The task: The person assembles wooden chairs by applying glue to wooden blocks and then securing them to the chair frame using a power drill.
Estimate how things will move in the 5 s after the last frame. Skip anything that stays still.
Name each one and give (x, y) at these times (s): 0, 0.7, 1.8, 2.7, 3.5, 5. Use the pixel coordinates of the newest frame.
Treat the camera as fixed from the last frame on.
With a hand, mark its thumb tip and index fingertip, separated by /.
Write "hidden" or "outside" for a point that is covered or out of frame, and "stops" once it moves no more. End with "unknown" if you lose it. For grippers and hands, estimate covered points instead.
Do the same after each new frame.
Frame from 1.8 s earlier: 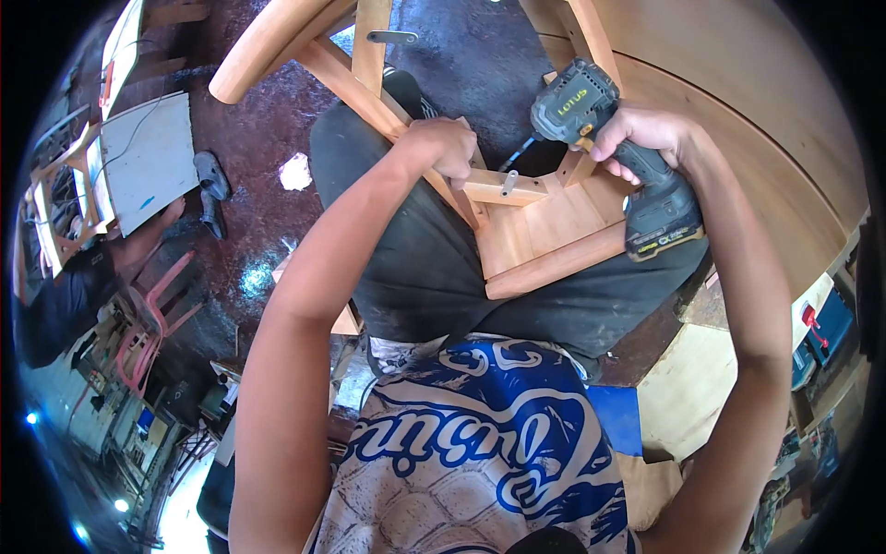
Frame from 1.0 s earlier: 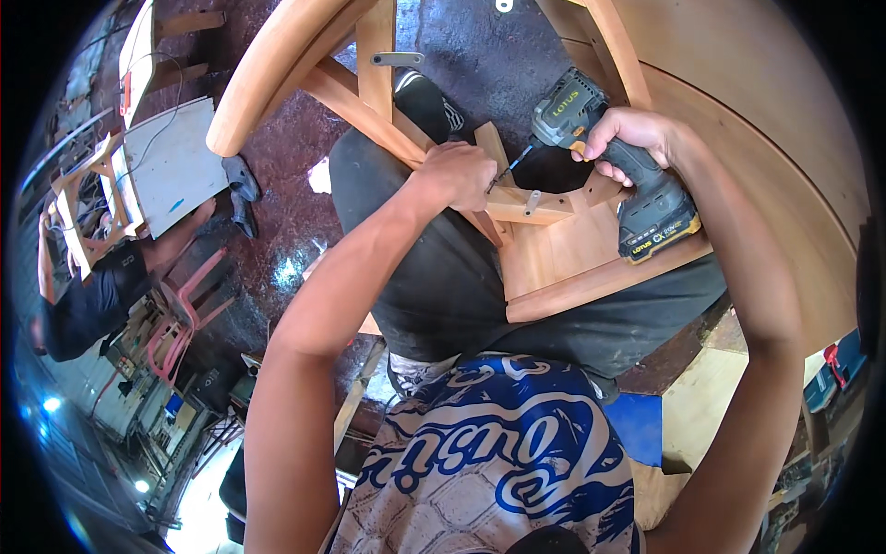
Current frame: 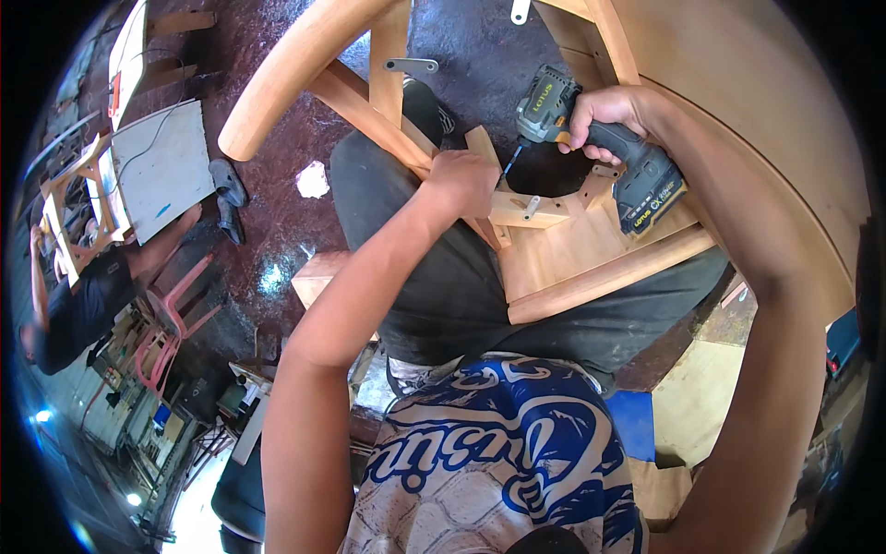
gray cordless power drill: (606, 138) (607, 153) (603, 157) (603, 161) (596, 150) (644, 165)
wooden armchair with metal tabs: (551, 217) (549, 204) (551, 207) (549, 206) (545, 206) (598, 107)
left hand: (478, 201)/(475, 193) (478, 211)/(470, 197) (479, 211)/(473, 197) (473, 205)/(474, 198) (482, 206)/(476, 195) (511, 183)/(505, 172)
right hand: (574, 147)/(570, 154) (572, 160)/(576, 160) (572, 165)/(577, 164) (573, 169)/(577, 169) (568, 165)/(565, 166) (615, 175)/(624, 175)

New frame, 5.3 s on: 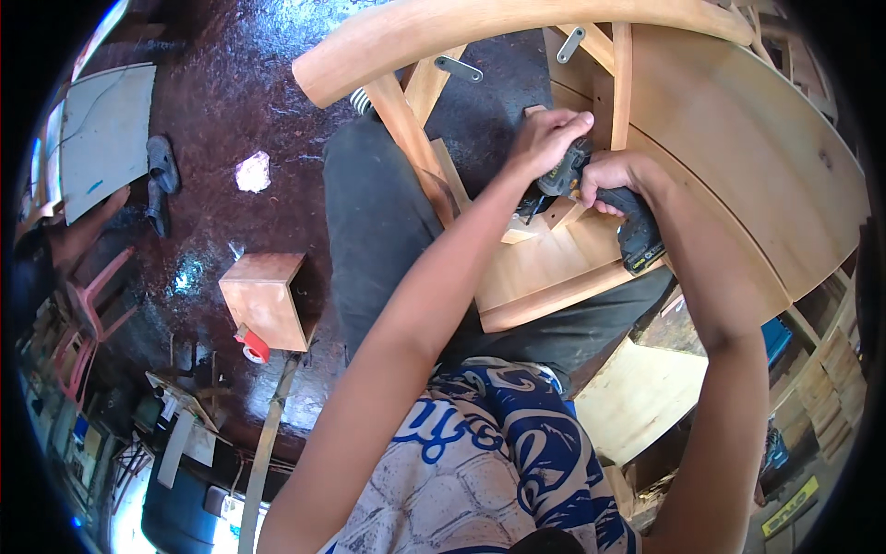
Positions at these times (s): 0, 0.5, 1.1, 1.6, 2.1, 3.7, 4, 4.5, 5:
gray cordless power drill: (609, 197) (597, 189) (603, 201) (603, 197) (603, 200) (598, 200) (675, 257) (682, 405) (684, 360)
wooden armchair with metal tabs: (619, 125) (619, 125) (619, 125) (619, 125) (619, 125) (654, 168) (649, 169) (627, 161) (628, 156)
left hand: (583, 119)/(579, 124) (560, 113)/(565, 128) (582, 120)/(584, 135) (577, 119)/(579, 133) (579, 122)/(578, 135) outside outside outside outside
right hand: (584, 202)/(589, 201) (581, 199)/(583, 195) (585, 206)/(588, 204) (585, 205)/(586, 202) (583, 206)/(586, 203) (581, 204)/(585, 201) (650, 265)/(655, 235) (686, 393)/(696, 390) (695, 350)/(691, 350)

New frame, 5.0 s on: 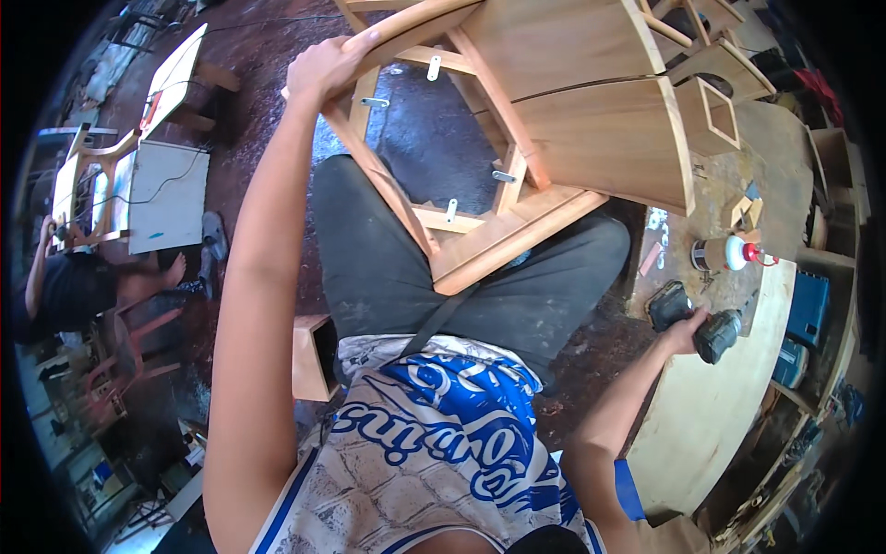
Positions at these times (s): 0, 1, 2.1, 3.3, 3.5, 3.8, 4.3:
wooden armchair with metal tabs: (512, 127) (501, 118) (511, 124) (505, 117) (508, 117) (502, 103) (434, 89)
left hand: (378, 38)/(353, 45) (393, 37)/(360, 50) (391, 38)/(358, 47) (383, 46)/(353, 48) (382, 60)/(352, 54) (385, 63)/(353, 60) (285, 114)/(262, 125)
right hand: (704, 310)/(703, 313) (448, 238)/(421, 215) (440, 256)/(433, 233) (486, 244)/(505, 215) (519, 230)/(562, 214) (525, 223)/(535, 211) (492, 199)/(509, 178)

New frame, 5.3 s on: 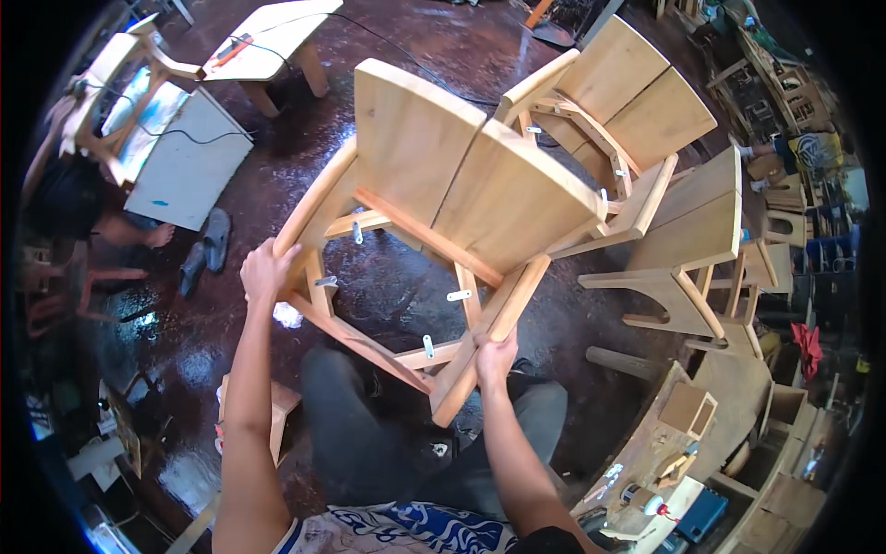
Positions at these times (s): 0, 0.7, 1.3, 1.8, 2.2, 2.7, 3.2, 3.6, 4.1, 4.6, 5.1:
wooden armchair with metal tabs: (443, 247) (448, 257) (373, 168) (416, 94) (379, 99) (379, 99) hidden hidden hidden hidden hidden
left hand: (302, 247)/(283, 250) (321, 230)/(323, 217) (254, 177)/(252, 174) (291, 123)/(258, 120) (355, 484)/(348, 481) (174, 367)/(181, 366) (159, 431)/(170, 433) (95, 413)/(101, 413) (62, 374)/(67, 375) (61, 360)/(65, 362) (44, 320)/(46, 323)
right hand: (485, 336)/(503, 317) (511, 330)/(522, 321) (476, 185)/(481, 175) (457, 91)/(474, 68) (419, 284)/(404, 272) (318, 184)/(327, 176) (105, 263)/(108, 260) (73, 341)/(78, 340) (52, 358)/(56, 359) (54, 292)/(56, 288) (53, 261)/(55, 260)

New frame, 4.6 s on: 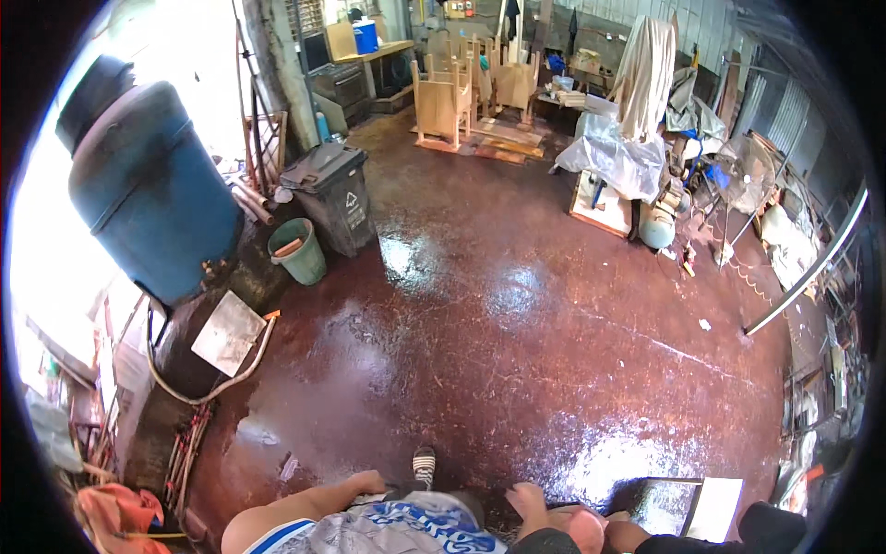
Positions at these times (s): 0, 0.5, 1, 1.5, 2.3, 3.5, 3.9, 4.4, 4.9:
left hand: (384, 491)/(381, 489) (413, 348)/(409, 351) (396, 283)/(393, 286) (452, 130)/(450, 133) (456, 127)/(456, 130) (482, 76)/(483, 77) (489, 57)/(492, 59) (489, 57)/(492, 58) (493, 43)/(497, 46)
right hand: (508, 488)/(513, 487) (535, 389)/(537, 396) (498, 156)/(500, 156) (558, 225)/(559, 232) (527, 103)/(529, 105) (529, 69)/(529, 71) (538, 69)/(538, 72) (535, 66)/(533, 67) (539, 51)/(537, 53)

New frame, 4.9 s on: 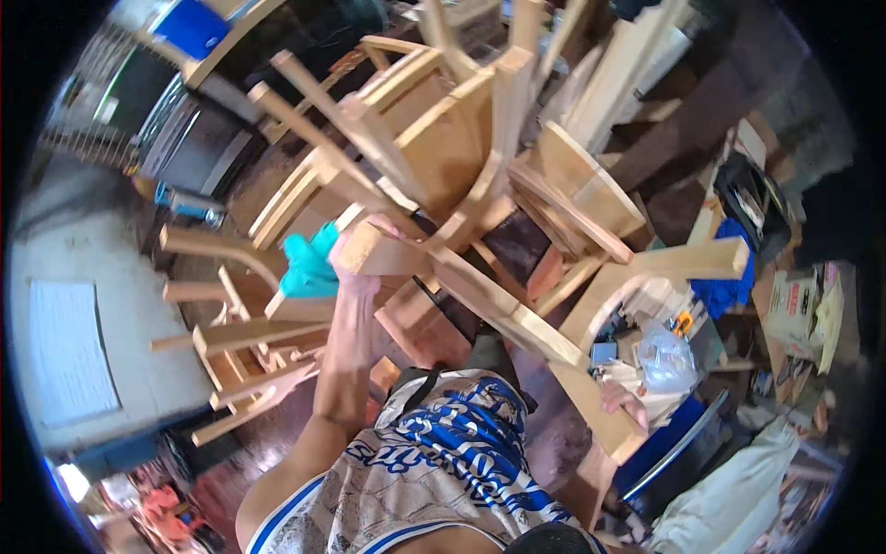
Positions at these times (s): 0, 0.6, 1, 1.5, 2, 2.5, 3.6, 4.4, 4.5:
wooden armchair frame: (519, 270) (508, 328) (435, 381) (359, 484) (286, 542) (251, 547) outside outside outside
left hand: (346, 230)/(390, 231) (267, 541)/(296, 506) outside outside outside outside outside outside outside
right hand: (635, 415)/(615, 411) (543, 431)/(518, 442) (404, 444)/(405, 457) (271, 534)/(289, 539) outside (142, 535)/(160, 550) (234, 544)/(243, 545) outside outside

